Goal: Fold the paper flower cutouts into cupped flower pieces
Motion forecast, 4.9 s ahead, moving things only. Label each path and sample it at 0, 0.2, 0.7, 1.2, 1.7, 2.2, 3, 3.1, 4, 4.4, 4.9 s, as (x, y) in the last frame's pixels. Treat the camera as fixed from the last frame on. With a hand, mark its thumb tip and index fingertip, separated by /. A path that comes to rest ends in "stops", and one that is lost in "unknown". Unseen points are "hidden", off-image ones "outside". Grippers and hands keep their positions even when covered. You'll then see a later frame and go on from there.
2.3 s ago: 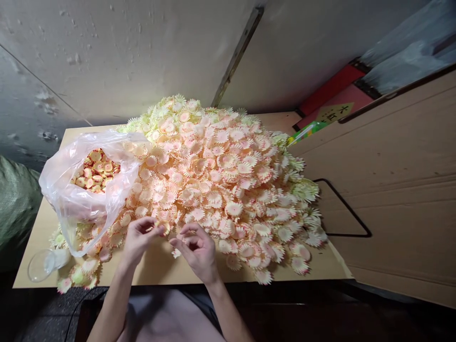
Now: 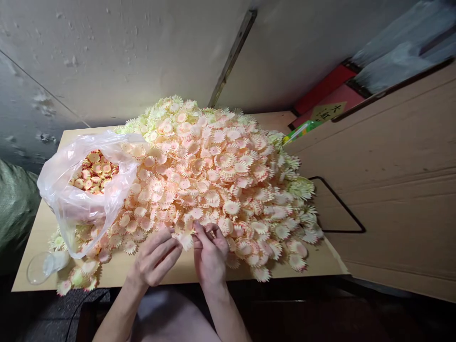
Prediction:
stack of pink-tipped paper flower cutouts: (185, 238) (232, 220) (190, 227) (176, 232) (180, 238) (179, 248) (176, 240) (176, 239) (187, 234) (178, 234) (180, 240)
left hand: (172, 257)/(185, 255) (152, 232)/(157, 234) (164, 219)/(164, 214) (173, 234)/(176, 232) (179, 240)/(176, 240) (182, 257)/(181, 253) (173, 240)/(170, 242) (173, 237)/(171, 240) (164, 227)/(163, 219) (175, 239)/(175, 235) (177, 239)/(173, 243)
right hand: (201, 220)/(210, 231) (233, 214)/(245, 224) (188, 227)/(196, 224) (176, 233)/(185, 220) (179, 235)/(186, 224) (174, 244)/(176, 229) (175, 242)/(180, 228) (173, 242)/(181, 231) (185, 236)/(182, 233) (176, 238)/(182, 231) (184, 231)/(187, 231)

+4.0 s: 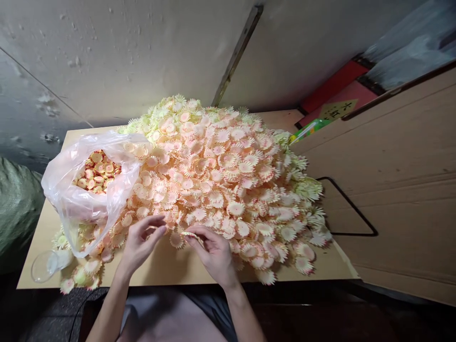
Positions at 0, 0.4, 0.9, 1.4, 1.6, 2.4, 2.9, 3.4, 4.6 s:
stack of pink-tipped paper flower cutouts: (189, 235) (180, 234) (182, 240) (159, 227) (159, 230) (174, 234) (181, 241) (184, 251) (140, 222)
left hand: (166, 228)/(165, 219) (177, 240)/(177, 235) (179, 239)/(175, 244) (156, 224)/(152, 233) (159, 223)/(158, 228) (172, 237)/(173, 238) (181, 248)/(176, 240) (183, 252)/(176, 242) (144, 219)/(141, 219)
right hand: (187, 237)/(184, 233) (178, 238)/(184, 232) (187, 231)/(189, 232) (193, 215)/(190, 217) (191, 211)/(193, 190) (177, 237)/(178, 220) (175, 243)/(188, 232) (180, 238)/(187, 231) (201, 218)/(209, 218)

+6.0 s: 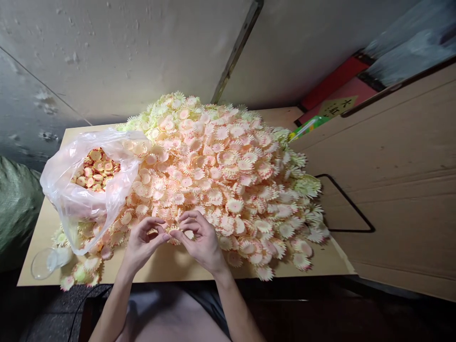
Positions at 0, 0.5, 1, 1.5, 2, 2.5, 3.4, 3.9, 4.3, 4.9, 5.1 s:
stack of pink-tipped paper flower cutouts: (170, 230) (172, 234) (172, 237) (176, 244) (180, 266) (188, 283) hidden hidden hidden hidden hidden
stack of red-edged yellow paper flower cutouts: hidden hidden hidden hidden hidden hidden hidden hidden (107, 235) (147, 225) (161, 223)
left hand: (170, 234)/(166, 225) (174, 242)/(168, 232) (173, 244)/(171, 232) (172, 247)/(178, 241) (177, 267)/(179, 263) (152, 257)/(157, 260) (113, 258)/(114, 249) (103, 254)/(95, 243) (109, 248)/(99, 237) (144, 237)/(140, 228) (159, 227)/(165, 217)
right hand: (172, 232)/(180, 222) (170, 232)/(183, 227) (169, 237)/(187, 233) (170, 248)/(193, 241) (168, 276)/(193, 265) (180, 288)/(204, 299) (180, 239)/(177, 235) (104, 253)/(101, 251) (113, 237)/(110, 231) (153, 230)/(155, 227) (164, 229)/(166, 217)

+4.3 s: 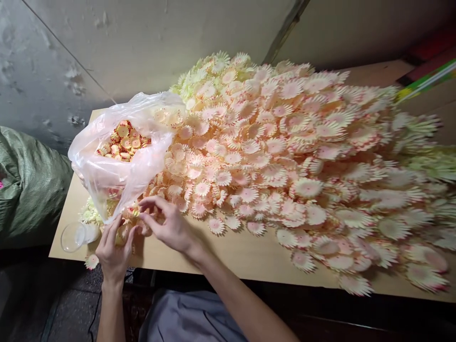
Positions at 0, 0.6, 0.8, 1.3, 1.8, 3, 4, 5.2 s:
stack of red-edged yellow paper flower cutouts: (133, 212) (182, 202) (201, 200) (192, 136) (202, 148) (207, 157) (198, 148) (192, 151)
left hand: (134, 228)/(124, 214) (176, 218)/(175, 203) (196, 206)/(210, 190) (198, 148)/(193, 125) (209, 154)/(206, 142) (205, 165)/(213, 143) (193, 158)/(191, 148) (187, 162)/(181, 146)
right hand: (140, 215)/(136, 207) (190, 209)/(193, 204) (205, 207)/(208, 192) (166, 258)/(164, 250) (257, 160)/(258, 150) (210, 161)/(196, 154) (205, 157)/(196, 147) (203, 156)/(199, 149)

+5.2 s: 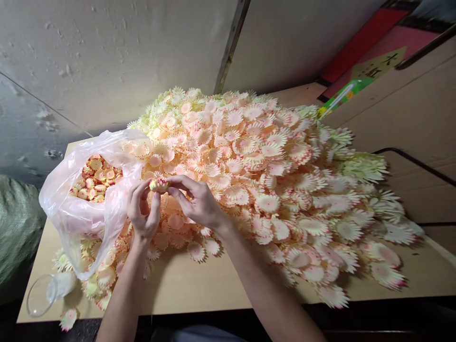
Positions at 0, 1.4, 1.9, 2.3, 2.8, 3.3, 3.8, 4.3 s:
stack of red-edged yellow paper flower cutouts: (159, 185) (159, 192) (158, 189) (161, 185) (162, 191) (160, 181) (166, 193) (167, 193)
left hand: (157, 196)/(149, 181) (157, 199)/(158, 199) (152, 198)/(155, 193) (156, 198)/(157, 187) (156, 200)/(160, 195) (162, 197)/(155, 183) (172, 207)/(162, 186) (169, 201)/(162, 186)
right hand: (169, 190)/(164, 184) (172, 192)/(166, 197) (167, 194)/(159, 191) (172, 192)/(159, 186) (170, 194)/(163, 200) (165, 190)/(162, 186) (169, 196)/(170, 187) (170, 197)/(171, 188)

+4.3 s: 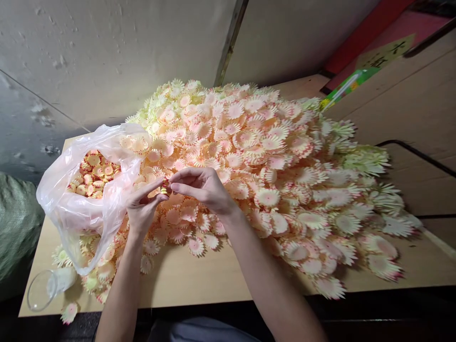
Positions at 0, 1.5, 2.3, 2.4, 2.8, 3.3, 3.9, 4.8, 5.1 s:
stack of red-edged yellow paper flower cutouts: (165, 188) (166, 186) (166, 190) (166, 191) (163, 187) (163, 181) (162, 180) (153, 176) (154, 177)
left hand: (168, 196)/(161, 181) (165, 196)/(159, 179) (164, 190)/(157, 184) (161, 188)/(154, 183) (157, 186)/(150, 188) (159, 191)/(160, 185) (161, 191)/(153, 183) (147, 181)/(142, 173) (147, 182)/(146, 175)
right hand: (169, 192)/(170, 183) (170, 189)/(176, 181) (170, 188)/(174, 186) (170, 190)/(174, 187) (174, 188)/(180, 185) (174, 189)/(169, 193) (169, 187)/(171, 194) (170, 165)/(191, 173) (161, 162)/(171, 165)

